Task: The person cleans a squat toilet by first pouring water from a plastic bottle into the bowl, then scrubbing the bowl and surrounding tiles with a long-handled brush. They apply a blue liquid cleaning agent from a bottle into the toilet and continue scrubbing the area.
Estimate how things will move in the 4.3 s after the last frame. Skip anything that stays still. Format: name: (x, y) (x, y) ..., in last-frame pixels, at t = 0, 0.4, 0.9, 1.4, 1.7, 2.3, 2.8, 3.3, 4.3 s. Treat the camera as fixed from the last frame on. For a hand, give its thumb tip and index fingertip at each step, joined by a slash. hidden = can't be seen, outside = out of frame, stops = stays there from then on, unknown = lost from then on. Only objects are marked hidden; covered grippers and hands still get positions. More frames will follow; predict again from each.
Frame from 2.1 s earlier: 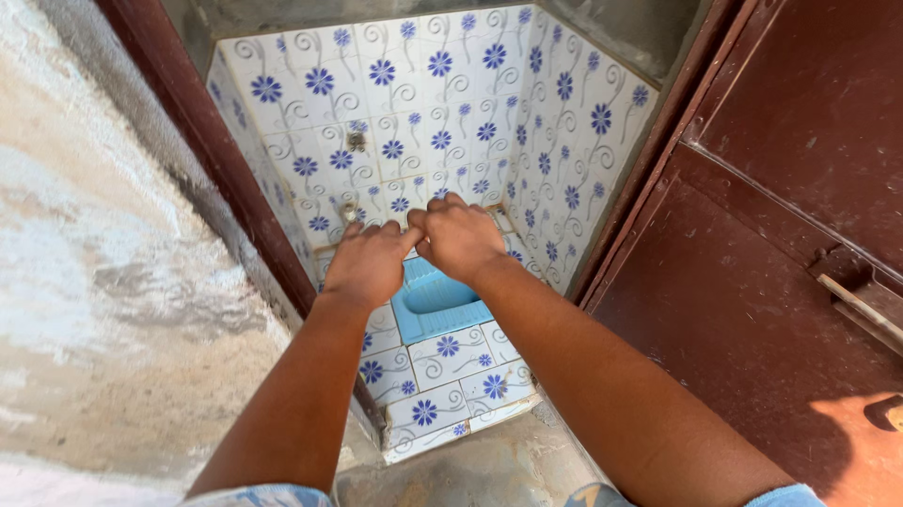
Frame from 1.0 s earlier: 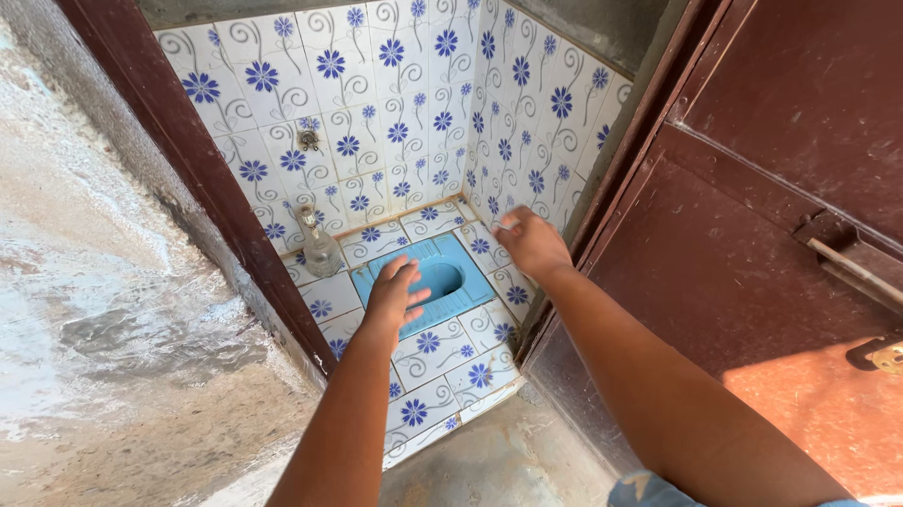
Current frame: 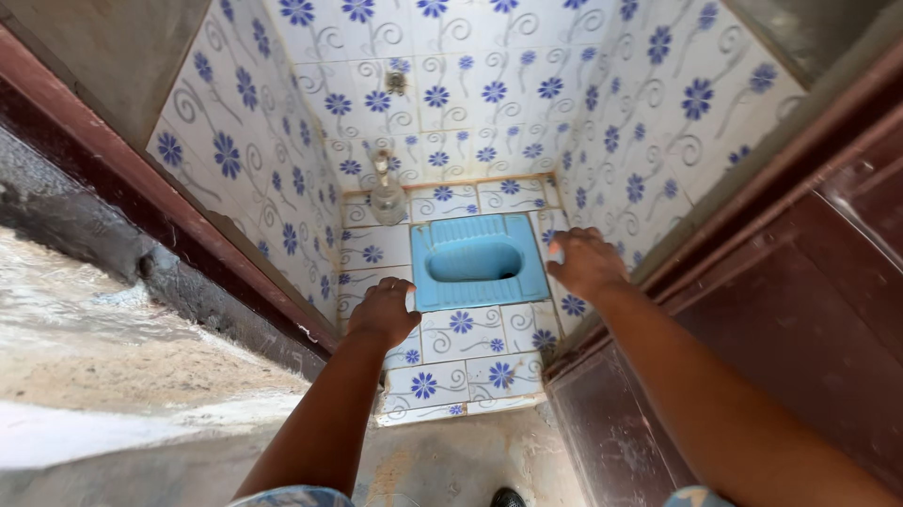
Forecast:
left hand: (415, 318)/(410, 287) (388, 299)/(378, 280) (382, 258)/(373, 246) (378, 231)/(369, 224) (377, 228)/(367, 218) (383, 213)/(371, 202) (392, 218)/(381, 208) (399, 220)/(387, 206) (392, 209)/(380, 194)
right hand: (552, 267)/(556, 251) (538, 239)/(541, 227) (487, 195)/(489, 188) (444, 177)/(448, 173) (419, 162)/(433, 166) (390, 159)/(397, 145) (388, 161)/(400, 151) (385, 169)/(384, 148) (382, 163)/(387, 144)

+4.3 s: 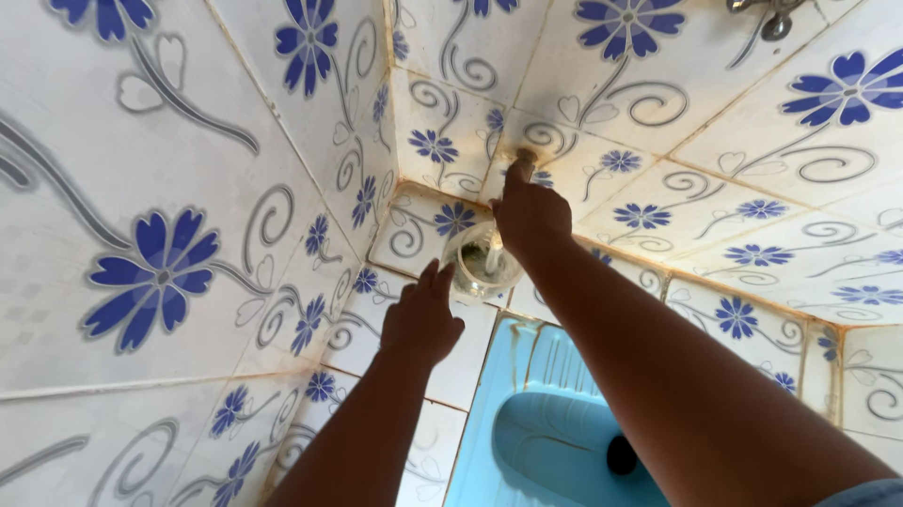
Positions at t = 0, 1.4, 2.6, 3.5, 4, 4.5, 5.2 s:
metal tap with round knob: (512, 200) (509, 192) (510, 192) (513, 195) (510, 194) (515, 200) (504, 221)
left hand: (451, 324)/(444, 265) (450, 326)/(449, 268) (433, 344)/(430, 295) (428, 347)/(430, 301) (425, 352)/(427, 304) (415, 354)/(417, 304) (406, 373)/(408, 321)
right hand: (491, 205)/(527, 163) (488, 217)/(487, 198) (487, 195)/(525, 160) (514, 214)/(501, 178) (522, 208)/(489, 165) (536, 238)/(493, 185) (544, 346)/(513, 293)

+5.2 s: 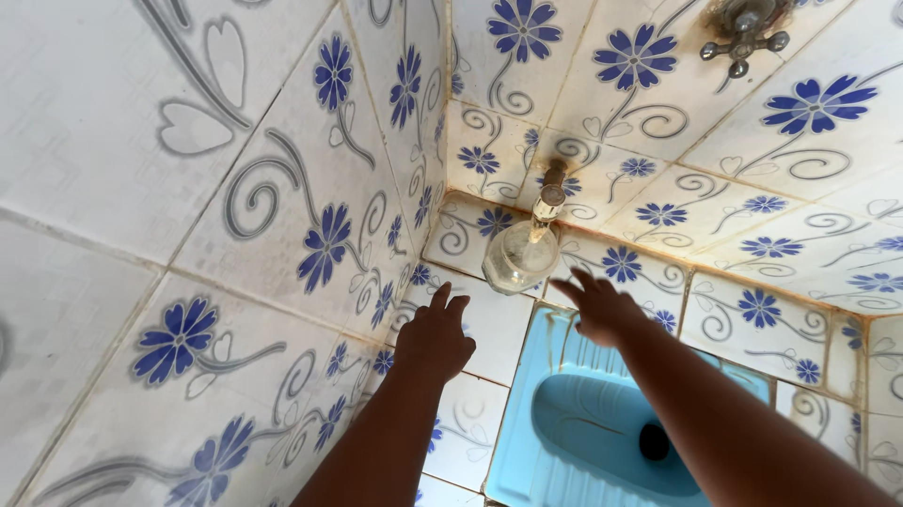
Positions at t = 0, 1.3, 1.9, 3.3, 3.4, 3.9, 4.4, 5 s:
left hand: (458, 343)/(459, 300) (453, 467)/(457, 401) outside/(450, 473) outside outside outside outside outside/(465, 503)
right hand: (580, 325)/(551, 278) (648, 472)/(620, 419) outside/(657, 501) outside outside outside outside outside

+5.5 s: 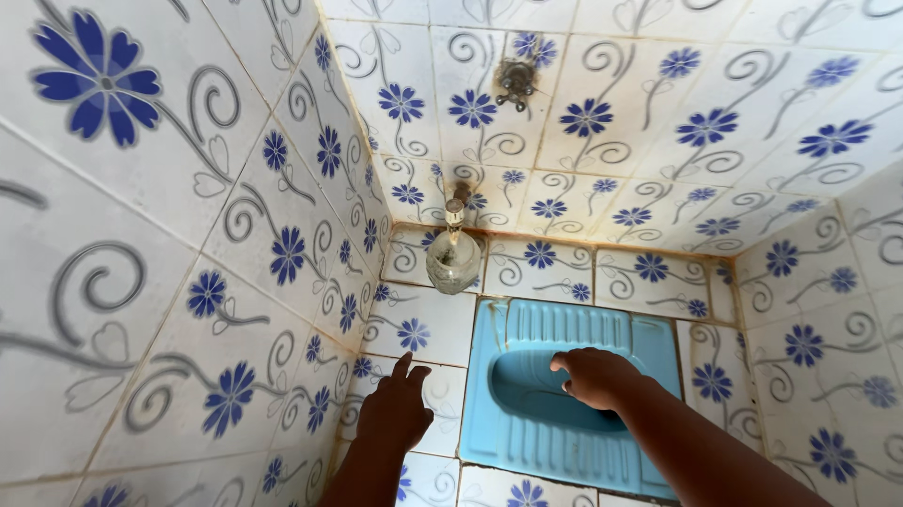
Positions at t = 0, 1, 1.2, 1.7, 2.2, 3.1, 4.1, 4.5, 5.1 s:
clear plastic jar: (453, 262) (453, 262) (468, 257) (488, 296) (511, 430) outside outside outside outside
left hand: (422, 418)/(423, 373) (424, 380)/(423, 351) (421, 386)/(419, 359) (425, 393)/(418, 371) (476, 375)/(481, 387) (505, 449)/(495, 424) outside outside outside
right hand: (568, 389)/(558, 368) (485, 299)/(485, 266) (485, 289)/(486, 261) (503, 315)/(504, 317) (488, 457)/(520, 451) outside outside outside (636, 468)/outside

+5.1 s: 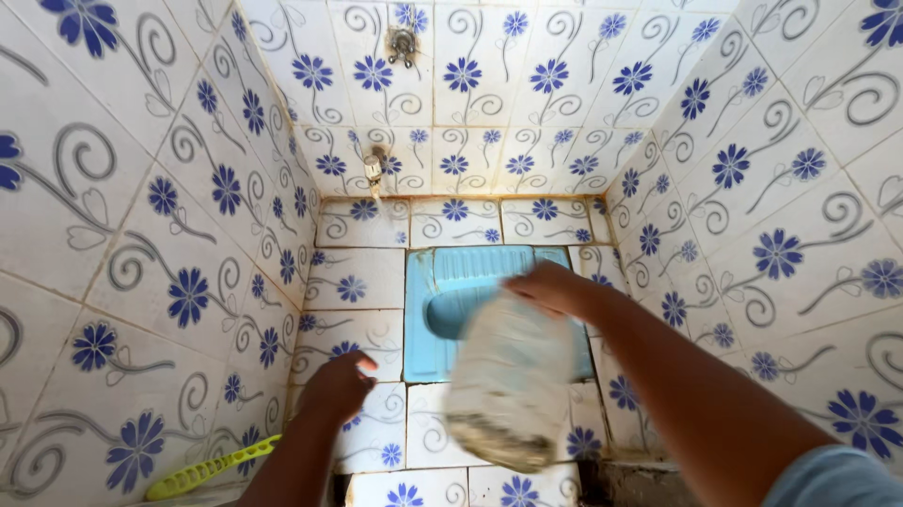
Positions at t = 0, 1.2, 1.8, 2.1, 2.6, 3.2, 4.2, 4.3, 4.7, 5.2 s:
clear plastic jar: (514, 377) (442, 312) (400, 220) (387, 217) (379, 209) stops
left hand: (374, 381)/(372, 373) (368, 308)/(363, 304) (365, 277)/(362, 274) (369, 266)/(367, 263) stops
right hand: (505, 285)/(541, 306) (420, 268)/(443, 279) (406, 230)/(408, 232) (395, 224)/(396, 224) (386, 171)/(374, 156) (381, 150)/(407, 156) (389, 173)/(397, 151) (390, 173)/(397, 153) (376, 154)/(402, 160) (389, 168)/(400, 153)

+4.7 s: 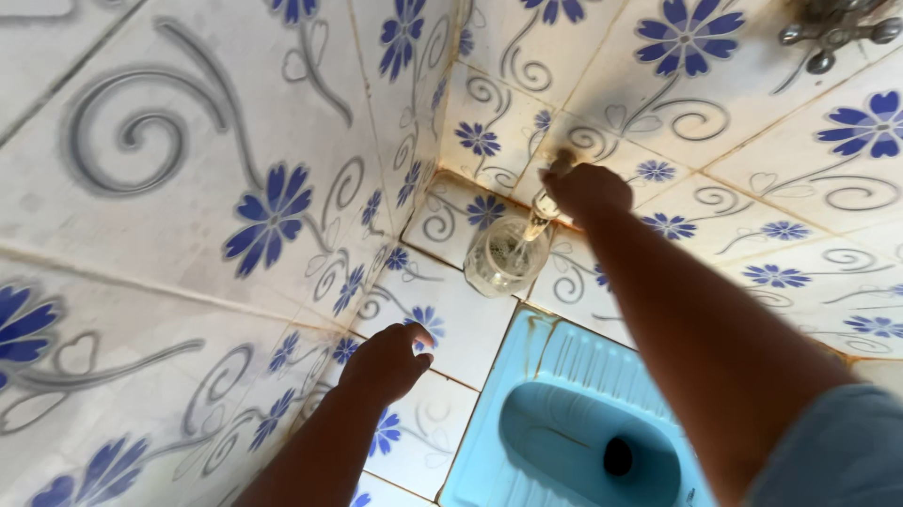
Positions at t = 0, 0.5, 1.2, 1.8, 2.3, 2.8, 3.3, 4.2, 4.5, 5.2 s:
metal tap with round knob: (556, 190) (560, 200) (533, 211) (533, 211) (533, 211) (533, 211) hidden hidden hidden hidden
left hand: (427, 360)/(424, 348) (430, 365)/(425, 350) (450, 453)/(454, 380) outside unknown
right hand: (543, 179)/(573, 208) (547, 211)/(577, 194) (536, 442)/(572, 381) outside unknown

